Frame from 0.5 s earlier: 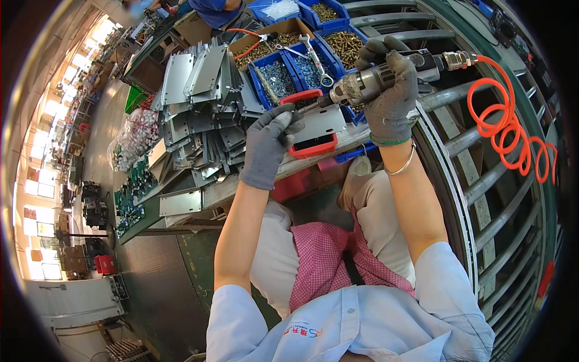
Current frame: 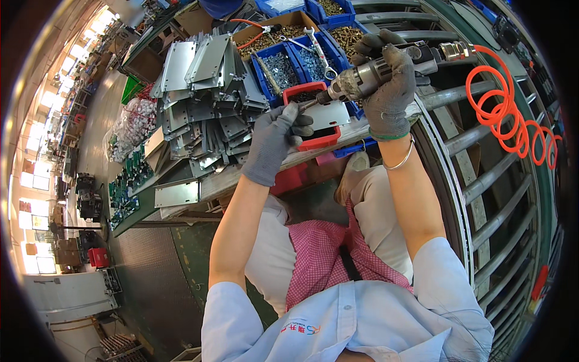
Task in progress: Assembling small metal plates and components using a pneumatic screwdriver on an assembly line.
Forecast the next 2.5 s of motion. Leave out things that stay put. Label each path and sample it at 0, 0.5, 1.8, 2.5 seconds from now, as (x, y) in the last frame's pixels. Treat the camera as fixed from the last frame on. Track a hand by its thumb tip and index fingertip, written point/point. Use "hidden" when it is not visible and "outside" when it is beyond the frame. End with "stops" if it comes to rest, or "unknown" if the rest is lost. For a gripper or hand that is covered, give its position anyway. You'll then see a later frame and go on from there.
pneumatic screwdriver with orange coiled hose: (382, 71) (385, 65) (403, 78) (390, 72)
left hand: (293, 106)/(301, 109) (333, 124)/(332, 107) (298, 71)/(297, 62) (287, 69)/(284, 57)
right hand: (394, 51)/(379, 33) (376, 53)/(369, 39) (400, 58)/(402, 34) (377, 58)/(379, 29)

